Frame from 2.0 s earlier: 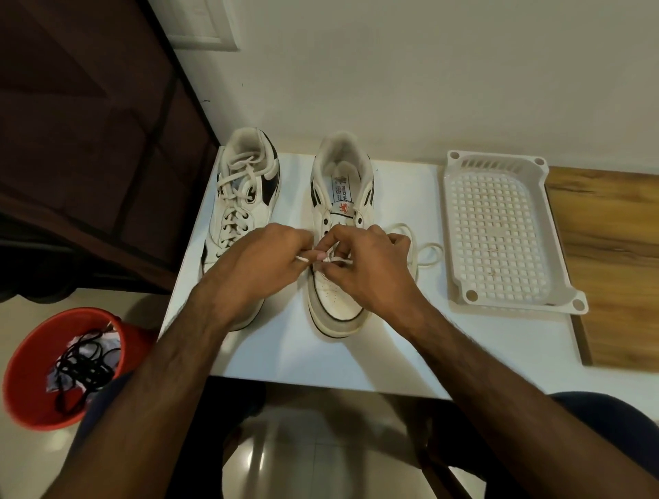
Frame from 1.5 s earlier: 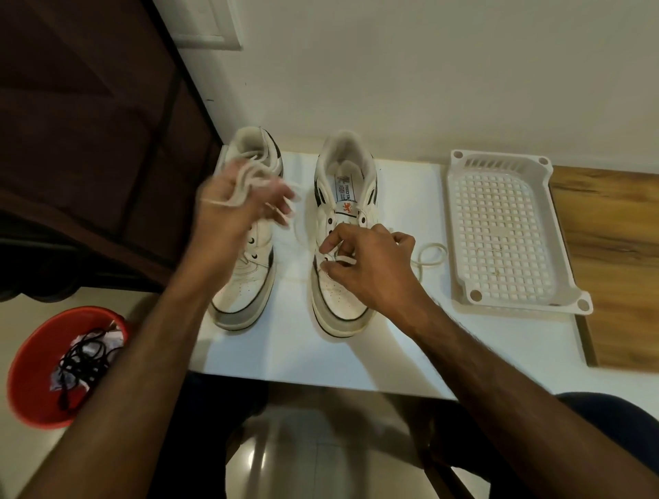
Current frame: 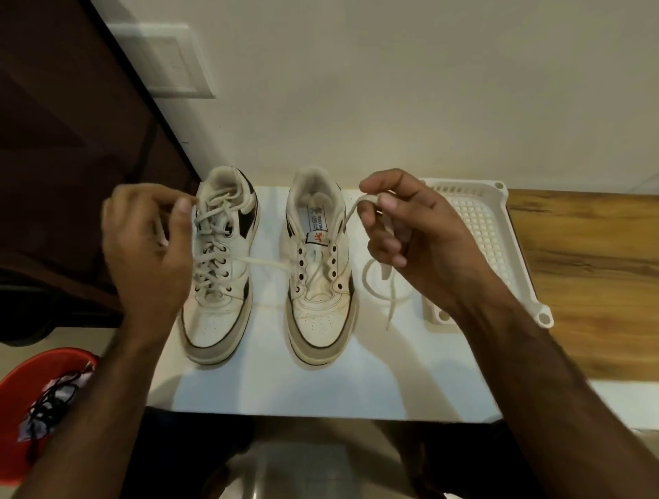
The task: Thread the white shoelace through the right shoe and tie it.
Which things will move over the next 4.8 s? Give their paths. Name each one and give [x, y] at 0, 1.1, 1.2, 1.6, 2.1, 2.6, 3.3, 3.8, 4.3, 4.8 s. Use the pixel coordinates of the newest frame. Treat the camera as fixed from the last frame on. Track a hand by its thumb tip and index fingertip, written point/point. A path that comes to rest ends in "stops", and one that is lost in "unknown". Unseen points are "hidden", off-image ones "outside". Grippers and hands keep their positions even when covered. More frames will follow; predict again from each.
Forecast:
white shoelace: [352, 211] [313, 249] [318, 253] [289, 238] [297, 236] [303, 246] [312, 261] [305, 276] [320, 277] [329, 283]
left hand: [178, 197]/[190, 205] [311, 254]/[310, 214] [316, 261]/[324, 239] [207, 217]/[208, 209] [270, 230]/[268, 235] [275, 240]/[273, 214] [312, 261]/[308, 257] [310, 276]/[308, 272] [322, 280]/[323, 274] [333, 286]/[334, 280]
right hand: [376, 208]/[361, 194] [334, 251]/[321, 243] [330, 254]/[329, 246] [364, 240]/[351, 237] [349, 249]/[348, 247] [355, 252]/[341, 249] [324, 255]/[342, 236] [315, 277]/[350, 280] [348, 274]/[347, 286] [349, 274]/[348, 284]

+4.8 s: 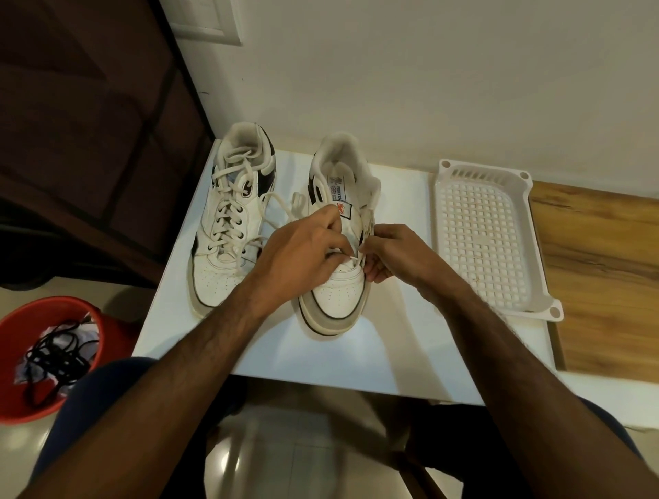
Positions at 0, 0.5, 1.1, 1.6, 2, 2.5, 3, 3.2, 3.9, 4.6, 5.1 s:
white shoelace: [345, 255] [349, 260] [351, 262] [349, 261] [354, 262] [347, 263] [368, 256] [371, 256] [360, 247] [359, 255] [379, 244]
left hand: [349, 259]/[350, 253] [348, 260]/[350, 256] [345, 259]/[343, 259] [337, 260]/[339, 259] [343, 259]/[344, 257] [362, 275]/[349, 227] stops
right hand: [366, 248]/[363, 258] [369, 264]/[369, 263] [368, 266]/[368, 260] [358, 269]/[363, 263] [362, 265]/[363, 263] [365, 260]/[369, 259] [397, 222]/[394, 227] [363, 258]/[371, 267] [368, 255]/[375, 258] [362, 261]/[371, 260] [360, 254]/[375, 251]

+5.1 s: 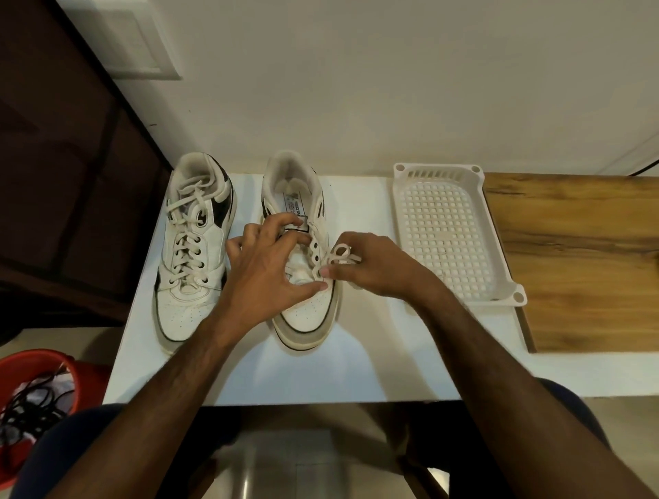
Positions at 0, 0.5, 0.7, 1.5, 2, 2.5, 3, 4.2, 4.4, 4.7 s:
white shoelace: [340, 256] [360, 231] [360, 234] [348, 233] [355, 226] [346, 225] outside hidden hidden [355, 289]
left hand: [330, 287]/[309, 243] [330, 288]/[310, 243] [329, 288]/[309, 252] [330, 288]/[313, 261] [301, 285]/[280, 240] [258, 263]/[254, 272] outside/[255, 45] unknown
right hand: [322, 268]/[337, 263] [367, 211]/[379, 225] [337, 230]/[347, 240] [333, 245]/[337, 242] [344, 238]/[357, 230] [341, 224]/[348, 243] unknown

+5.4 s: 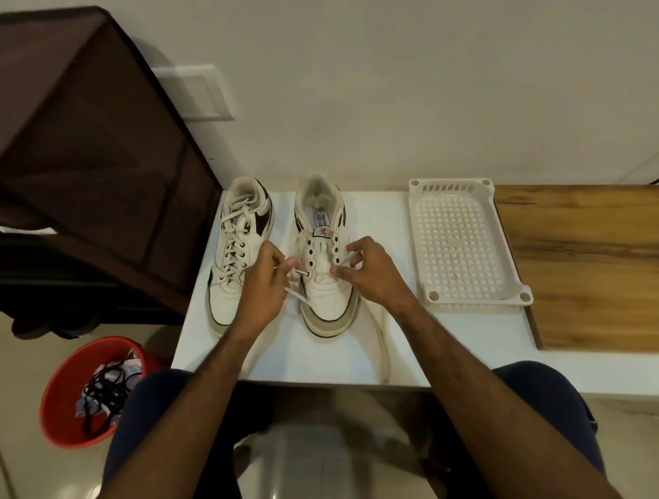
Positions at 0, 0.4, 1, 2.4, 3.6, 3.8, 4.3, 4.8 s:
white shoelace: [342, 268] [337, 267] [330, 268] hidden hidden hidden [332, 151] [300, 232]
left hand: [291, 258]/[281, 267] [273, 245]/[271, 255] [293, 266]/[284, 278] unknown

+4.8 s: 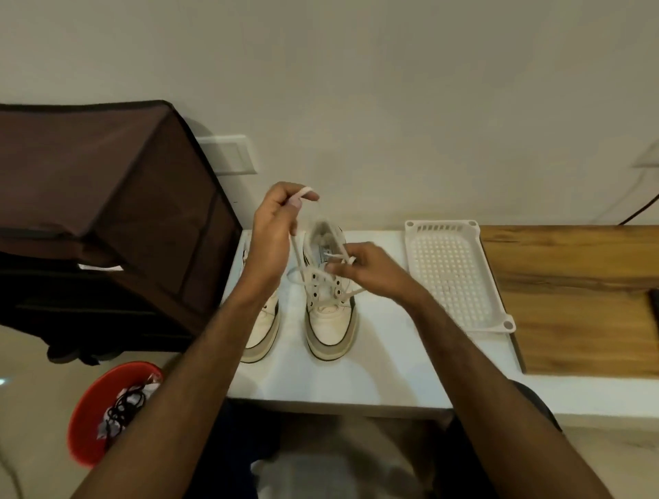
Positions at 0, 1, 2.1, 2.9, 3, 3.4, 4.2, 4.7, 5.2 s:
white shoelace: [314, 270] [330, 292] [324, 295] [321, 303] [326, 299] [333, 299] [336, 298] [340, 292] [337, 298]
left hand: [296, 203]/[310, 199] [299, 260]/[297, 265] [332, 271]/[334, 249] [320, 282]/[324, 275] [329, 287]/[330, 282] [341, 291]/[337, 287] [335, 295]/[338, 289] [338, 295]/[335, 282] [338, 269]/[331, 269]
right hand: [328, 270]/[326, 271] [360, 277]/[348, 262] [340, 270]/[342, 263] [339, 288]/[348, 287] [340, 288]/[348, 288] [341, 287]/[349, 286] [341, 296]/[345, 291] [361, 280]/[363, 276] [341, 293]/[347, 292]

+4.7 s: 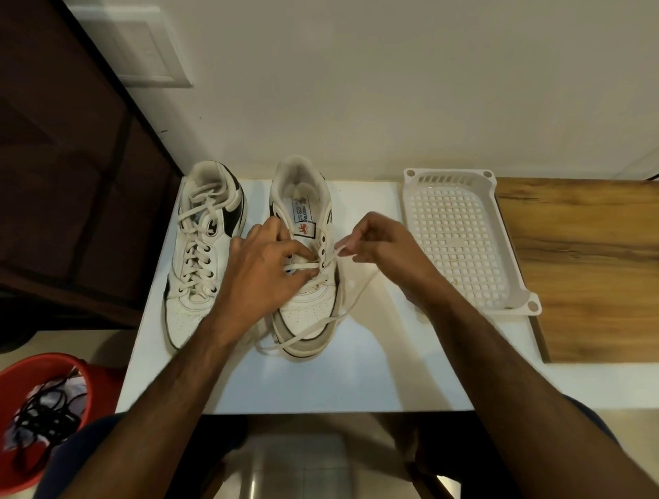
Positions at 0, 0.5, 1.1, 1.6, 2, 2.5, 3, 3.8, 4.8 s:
white shoelace: [321, 268] [317, 275] [326, 274] [342, 246] [316, 277] [321, 271] [321, 272] [349, 286] [352, 274]
left hand: [317, 271]/[313, 252] [319, 237]/[308, 234] [321, 250]/[311, 248] [320, 250]/[312, 249] [320, 251]/[312, 249] [320, 251]/[312, 249] [319, 250]/[310, 248] [334, 321]/[331, 308] [301, 289]/[293, 293]
right hand: [351, 250]/[353, 245] [322, 268]/[331, 267] [332, 250]/[347, 241] [379, 195]/[385, 203] [321, 267]/[327, 263] [331, 247]/[338, 247] [332, 250]/[335, 258] [369, 288]/[343, 287] [391, 176]/[402, 193]

